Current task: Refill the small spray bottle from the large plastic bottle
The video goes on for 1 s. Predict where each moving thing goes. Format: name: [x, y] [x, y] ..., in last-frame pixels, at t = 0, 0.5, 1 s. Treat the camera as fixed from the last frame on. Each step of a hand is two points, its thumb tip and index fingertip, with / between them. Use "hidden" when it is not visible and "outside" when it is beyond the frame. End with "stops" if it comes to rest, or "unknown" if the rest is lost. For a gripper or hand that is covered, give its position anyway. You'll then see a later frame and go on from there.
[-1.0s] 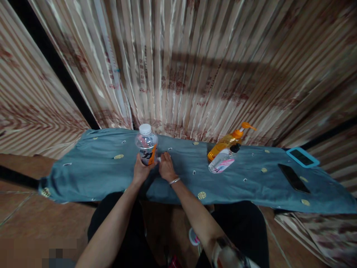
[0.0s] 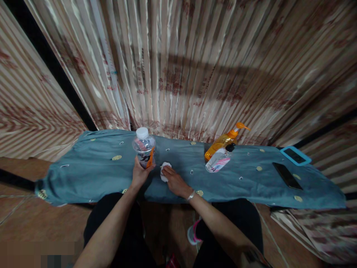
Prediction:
white crumpled tissue: [165, 171] [188, 186] [171, 161]
right hand: [159, 182]/[158, 173] [179, 198]/[180, 187] [161, 167]/[163, 160]

